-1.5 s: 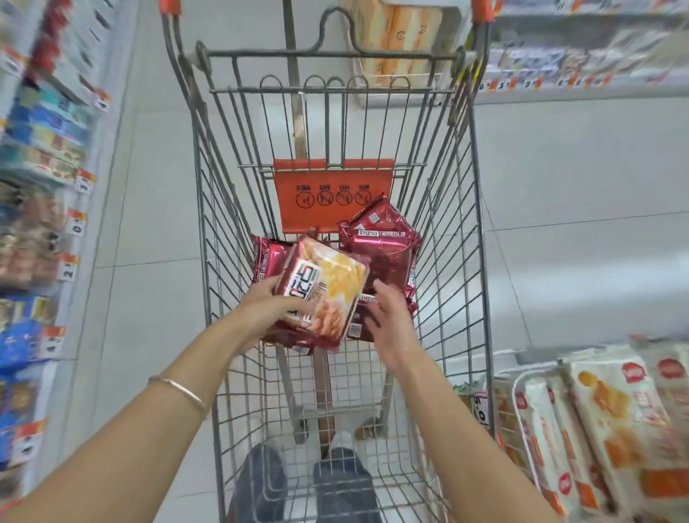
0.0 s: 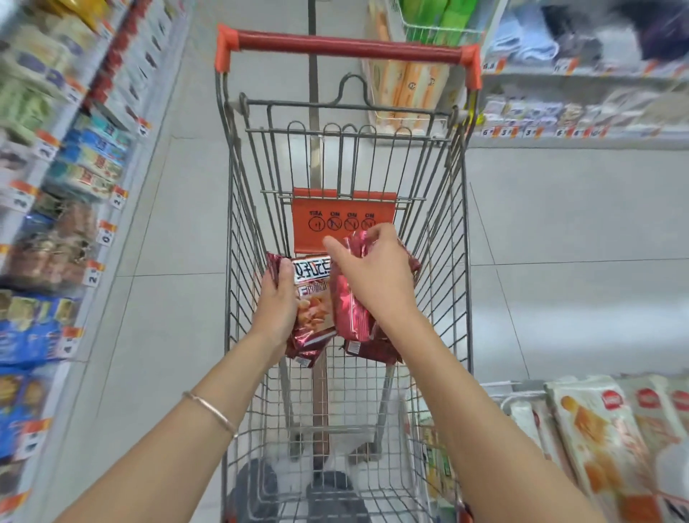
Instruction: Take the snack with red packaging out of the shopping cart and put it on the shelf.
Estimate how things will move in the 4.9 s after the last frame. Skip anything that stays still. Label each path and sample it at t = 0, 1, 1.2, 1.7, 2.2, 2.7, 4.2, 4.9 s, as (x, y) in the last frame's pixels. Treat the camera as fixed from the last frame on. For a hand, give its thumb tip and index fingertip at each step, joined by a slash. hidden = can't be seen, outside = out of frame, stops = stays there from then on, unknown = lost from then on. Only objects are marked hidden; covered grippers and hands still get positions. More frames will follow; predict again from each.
red biscuit packet: (310, 301) (290, 379) (284, 363) (336, 339) hidden hidden hidden hidden
red biscuit packet: (351, 287) (384, 384) (382, 352) (388, 339) hidden hidden hidden hidden
left hand: (287, 259)/(293, 268) (233, 331)/(296, 357) (226, 300)/(305, 344) (323, 239)/(305, 274) unknown
right hand: (326, 233)/(360, 233) (378, 358)/(380, 282) (339, 319)/(403, 281) (401, 368)/(403, 322) unknown

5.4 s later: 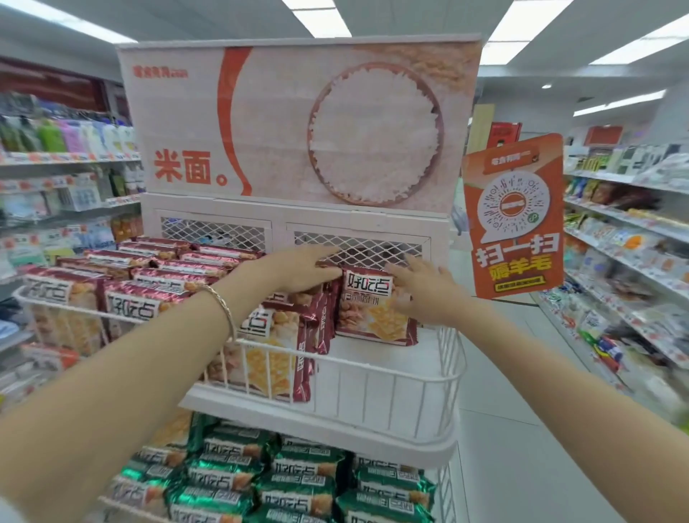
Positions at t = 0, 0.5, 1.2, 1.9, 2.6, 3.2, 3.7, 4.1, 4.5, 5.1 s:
left hand: (342, 271)/(341, 246) outside outside outside outside outside outside outside outside outside
right hand: (389, 302)/(388, 264) (131, 293)/(137, 254) outside outside outside outside outside outside outside outside

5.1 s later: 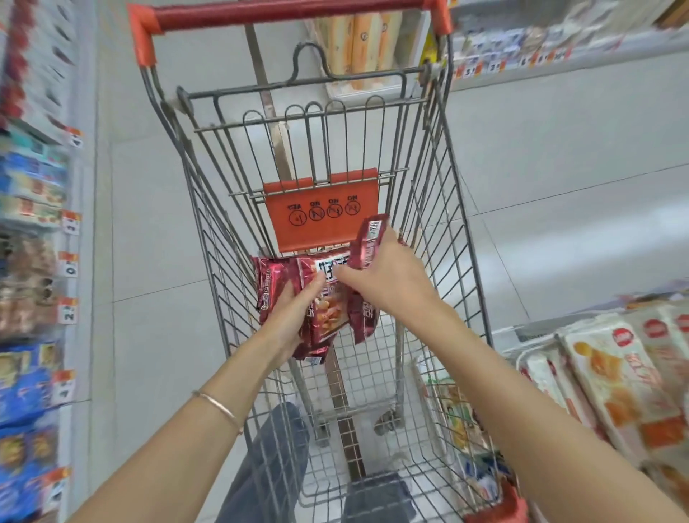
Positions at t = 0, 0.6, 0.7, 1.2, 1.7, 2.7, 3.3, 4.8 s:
red biscuit packet: (325, 297) (322, 304) (337, 315) (380, 322) outside hidden hidden hidden
red biscuit packet: (366, 278) (358, 280) (352, 282) (411, 289) hidden hidden hidden hidden
left hand: (332, 268)/(305, 277) (307, 271)/(340, 299) (334, 273)/(342, 298) (407, 302)/(381, 291) unknown
right hand: (338, 263)/(375, 239) (349, 260)/(373, 279) (342, 255)/(369, 282) (427, 279)/(415, 290) unknown

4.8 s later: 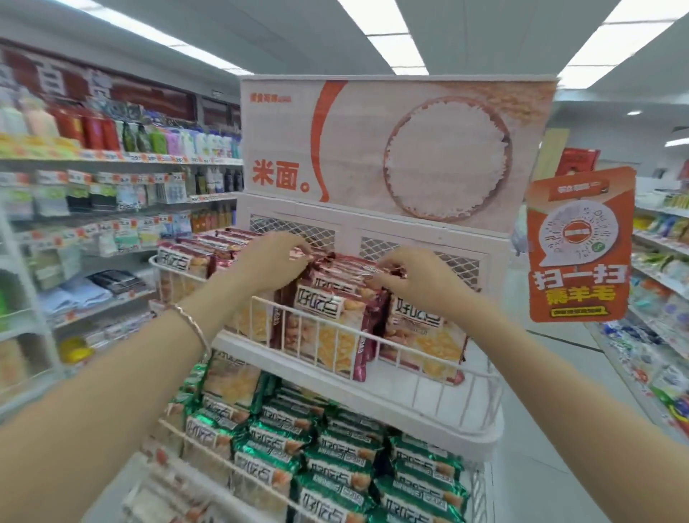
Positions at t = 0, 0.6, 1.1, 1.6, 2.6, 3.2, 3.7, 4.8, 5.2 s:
left hand: (308, 258)/(313, 251) outside outside outside outside outside outside outside outside
right hand: (376, 274)/(377, 270) outside outside outside outside outside outside outside outside

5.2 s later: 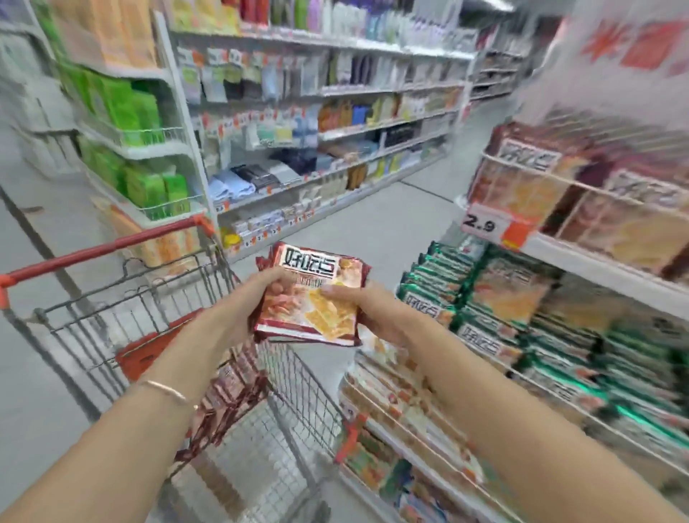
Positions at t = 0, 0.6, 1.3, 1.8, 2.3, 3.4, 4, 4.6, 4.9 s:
red biscuit packet: (296, 313) outside outside outside hidden hidden hidden hidden hidden
red biscuit packet: (312, 295) outside outside outside outside stops
left hand: (301, 283)/(295, 295) outside outside outside outside (197, 404)/(196, 406) (173, 414)/(181, 417) (175, 402)/(176, 403) (186, 383)/(183, 385)
right hand: (322, 302)/(320, 298) outside outside outside outside (292, 367)/(293, 364) (244, 398)/(249, 414) (222, 403)/(237, 401) (228, 392)/(233, 395)

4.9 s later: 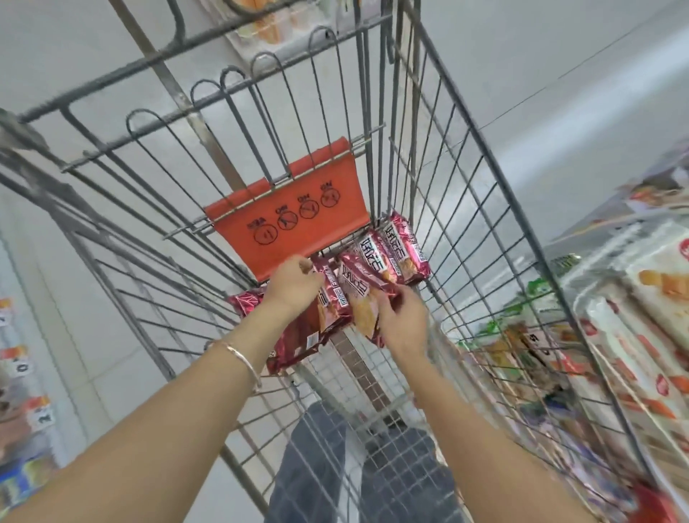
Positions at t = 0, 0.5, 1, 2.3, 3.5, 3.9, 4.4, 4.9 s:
red biscuit packet: (364, 294) (350, 311) (301, 286) outside hidden hidden hidden hidden
red biscuit packet: (405, 248) (405, 248) (401, 245) outside hidden hidden hidden hidden
left hand: (323, 272)/(316, 268) (354, 273)/(330, 278) (297, 242)/(288, 250) unknown
right hand: (382, 292)/(387, 294) (398, 282)/(382, 284) (405, 265)/(417, 276) outside unknown

